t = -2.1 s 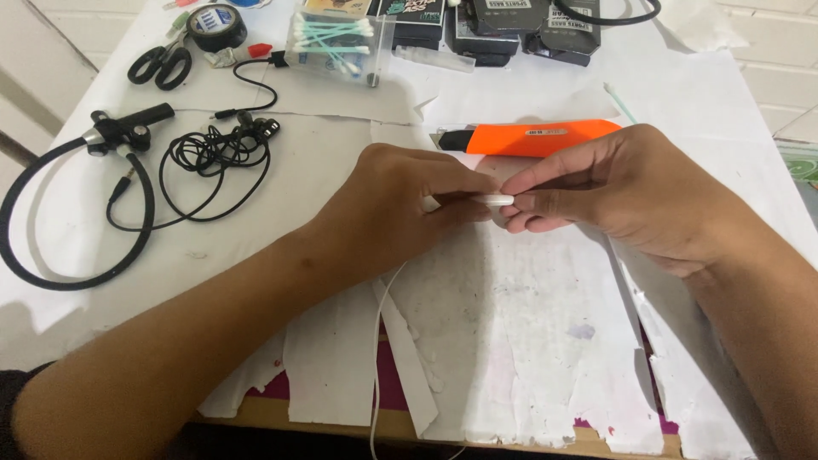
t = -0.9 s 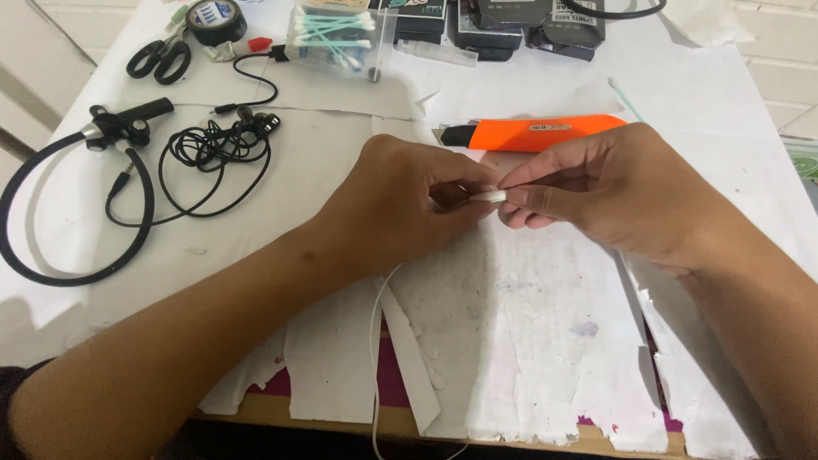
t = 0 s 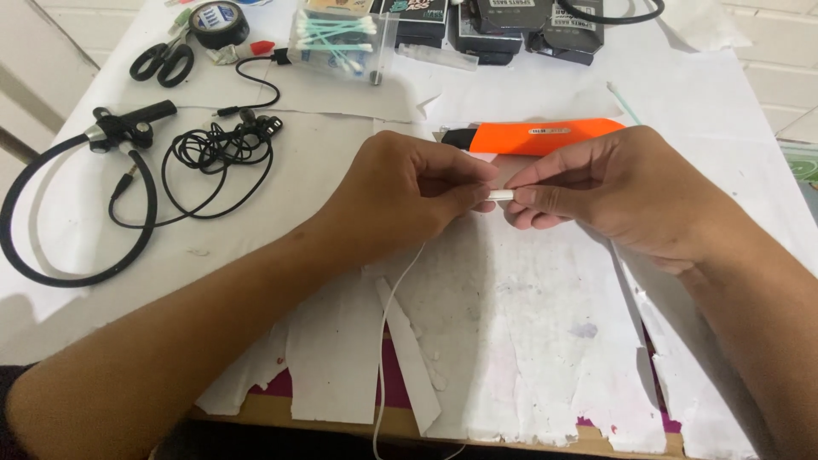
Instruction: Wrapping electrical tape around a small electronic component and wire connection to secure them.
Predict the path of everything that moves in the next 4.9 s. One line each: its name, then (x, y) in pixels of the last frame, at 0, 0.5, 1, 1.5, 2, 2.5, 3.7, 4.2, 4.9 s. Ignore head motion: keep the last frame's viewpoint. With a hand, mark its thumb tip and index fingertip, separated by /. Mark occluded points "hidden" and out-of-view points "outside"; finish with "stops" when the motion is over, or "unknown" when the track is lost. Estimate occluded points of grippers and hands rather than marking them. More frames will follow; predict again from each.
left hand: (486, 197)/(497, 187) (487, 200)/(496, 183) (490, 192)/(506, 169) (482, 207)/(484, 196) (479, 195)/(480, 197) (477, 195)/(479, 201) (482, 196)/(483, 201) (484, 192)/(490, 191) (482, 185)/(489, 185)
right hand: (530, 196)/(512, 191) (530, 200)/(511, 193) (519, 200)/(507, 187) (522, 200)/(520, 187) (524, 197)/(517, 203) (516, 192)/(500, 190) (510, 191)/(504, 202) (507, 183)/(511, 194) (509, 181)/(503, 188)

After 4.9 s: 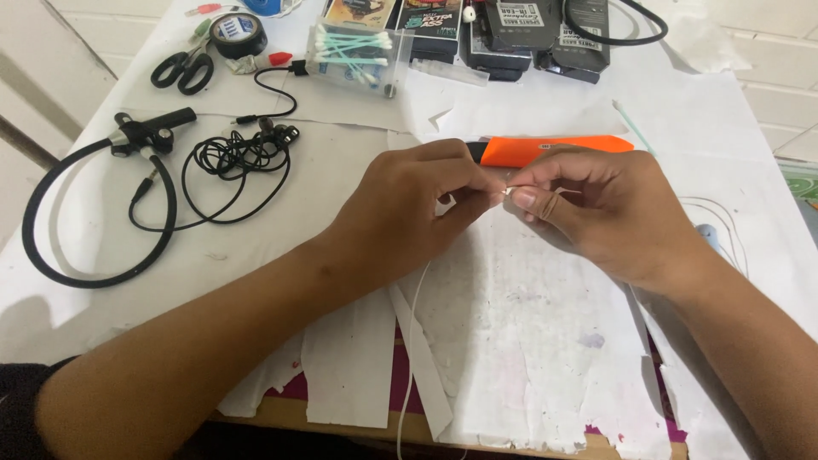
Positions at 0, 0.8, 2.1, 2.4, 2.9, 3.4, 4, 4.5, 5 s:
white earphone cable with small inline module: (506, 192) (505, 191) (508, 190) (508, 189) (496, 193) (499, 190) (494, 174) (488, 183) (485, 181)
left hand: (492, 196)/(498, 197) (489, 194)/(490, 194) (490, 194)/(492, 193) (491, 195)/(492, 192) (502, 211)/(506, 182) (501, 198)/(515, 179) (484, 182)/(503, 163) (495, 193)/(493, 184) (491, 184)/(487, 186)
right hand: (516, 192)/(510, 200) (519, 194)/(505, 192) (522, 191)/(505, 200) (518, 192)/(504, 205) (514, 195)/(510, 199) (514, 205)/(520, 174) (519, 188)/(520, 179) (513, 200)/(512, 181) (507, 192)/(513, 194)

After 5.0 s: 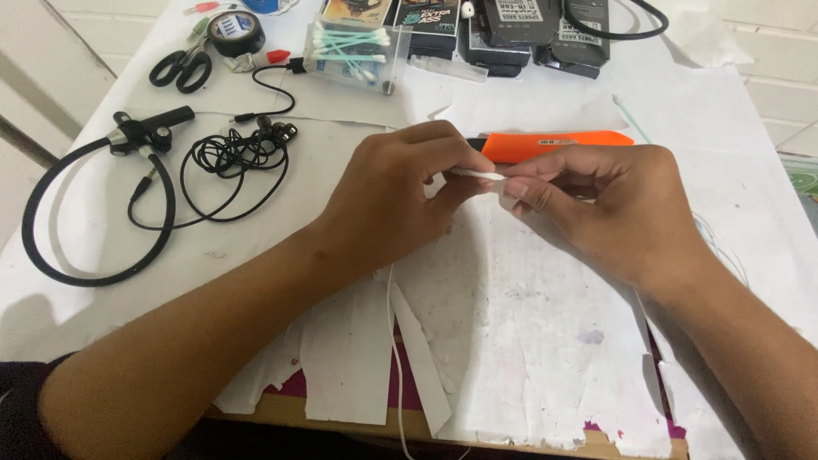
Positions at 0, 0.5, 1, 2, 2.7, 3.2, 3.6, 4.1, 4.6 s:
white earphone cable with small inline module: (483, 175) (487, 178) (485, 179) (493, 184) (498, 184) (500, 184) (501, 183) (501, 183) (489, 179)
right hand: (506, 187)/(512, 189) (515, 189)/(505, 203) (509, 190)/(516, 206) (517, 196)/(514, 204) (518, 195)/(515, 202) (522, 196)/(516, 202) (518, 193)/(518, 202) (515, 193)/(512, 201) (514, 187)/(512, 199)

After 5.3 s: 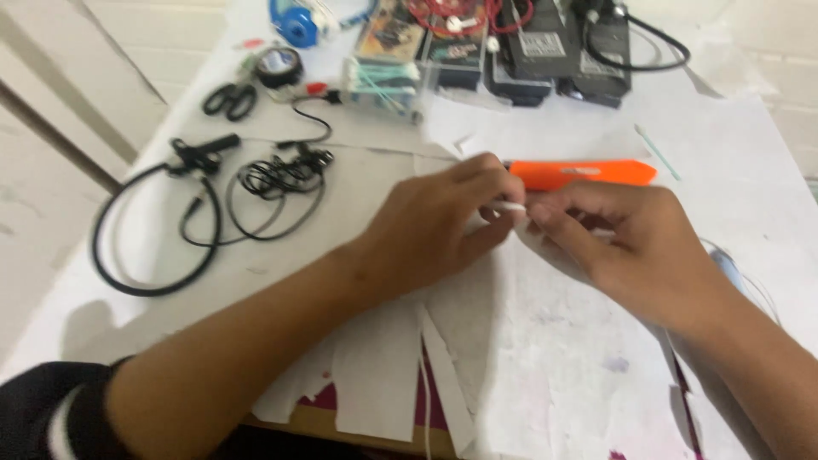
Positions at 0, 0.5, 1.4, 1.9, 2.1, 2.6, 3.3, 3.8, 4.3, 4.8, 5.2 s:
white earphone cable with small inline module: (509, 206) (507, 198) (499, 189) (491, 201) (497, 196) (484, 210) (490, 221) (523, 231) stops
roll of black electrical tape: (277, 66) (277, 66) (277, 66) (277, 66) (277, 66) (277, 66) (276, 42) (431, 96) (553, 139) (559, 146) (544, 149)
left hand: (517, 220)/(511, 208) (512, 213)/(516, 204) (504, 204)/(500, 198) (508, 231)/(515, 197) (510, 217)/(509, 197) (449, 116)/(448, 124) (253, 56)/(278, 50) (418, 135)/(436, 106) (555, 165)/(556, 68) (529, 155)/(532, 109) (514, 156)/(521, 122)
right hand: (538, 212)/(521, 226) (540, 216)/(532, 236) (532, 207)/(521, 226) (524, 212)/(523, 236) (526, 213)/(522, 230) (524, 220)/(515, 225) (514, 228)/(519, 234) (524, 199)/(515, 180) (567, 166)/(550, 151) (570, 188)/(563, 132) (564, 198)/(561, 131)

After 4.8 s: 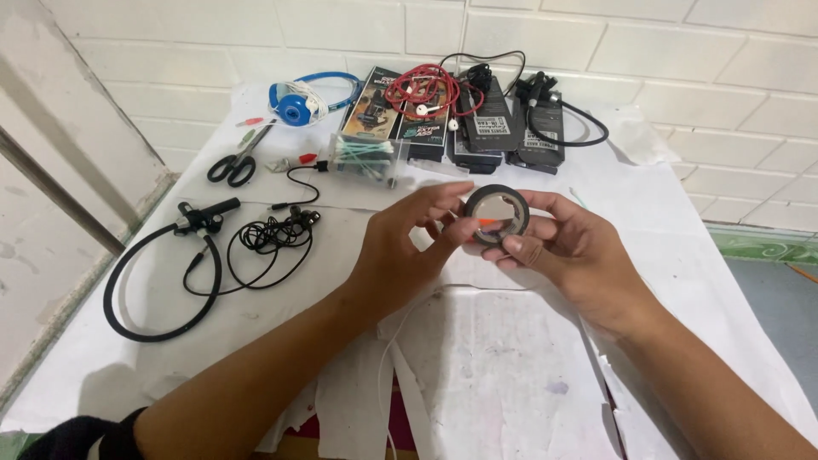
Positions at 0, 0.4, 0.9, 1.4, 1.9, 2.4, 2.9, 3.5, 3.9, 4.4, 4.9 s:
roll of black electrical tape: (496, 215) (484, 216) (478, 233) (466, 232) (473, 248) (471, 243) (473, 238) stops
left hand: (469, 224)/(472, 188) (461, 224)/(467, 196) (465, 244)/(475, 198) (444, 228)/(466, 203) (456, 239)/(475, 205) (456, 235)/(468, 208) (461, 231)/(464, 209) (455, 228)/(460, 208) stops
right hand: (509, 247)/(502, 202) (504, 255)/(499, 201) (507, 244)/(491, 210) (496, 269)/(479, 215) (505, 246)/(471, 211) (499, 263)/(475, 206) (501, 255)/(476, 207) (504, 251)/(475, 213) (501, 250)/(476, 211) stops

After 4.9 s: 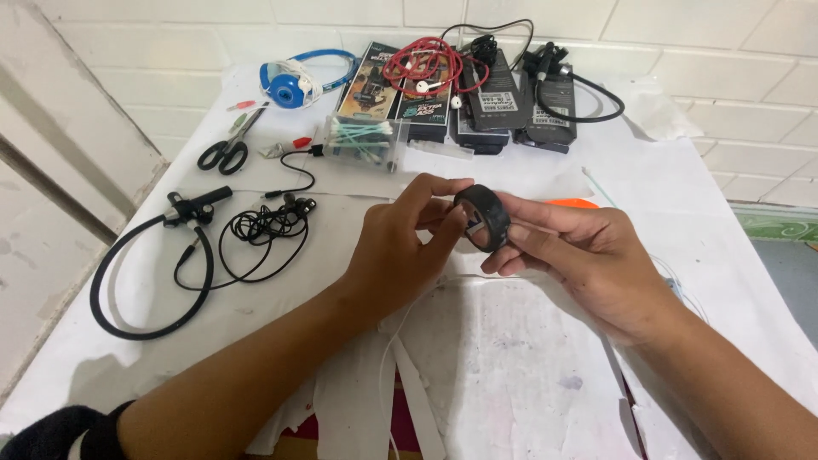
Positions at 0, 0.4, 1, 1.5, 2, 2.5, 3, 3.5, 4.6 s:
roll of black electrical tape: (482, 218) (482, 215) (484, 218) (494, 220) (501, 222) (506, 226) (508, 229) (510, 229) (508, 220)
left hand: (463, 212)/(465, 186) (463, 210)/(465, 186) (464, 213)/(465, 189) (478, 226)/(480, 188) (485, 230)/(491, 199) (485, 236)/(488, 217) (482, 238)/(488, 229) (483, 236)/(488, 223) (484, 231)/(489, 229)
right hand: (516, 234)/(490, 197) (518, 233)/(499, 199) (523, 228)/(499, 203) (522, 219)/(503, 202) (504, 250)/(499, 195) (496, 249)/(491, 204) (500, 247)/(490, 209) (498, 247)/(489, 207) (496, 256)/(511, 198)

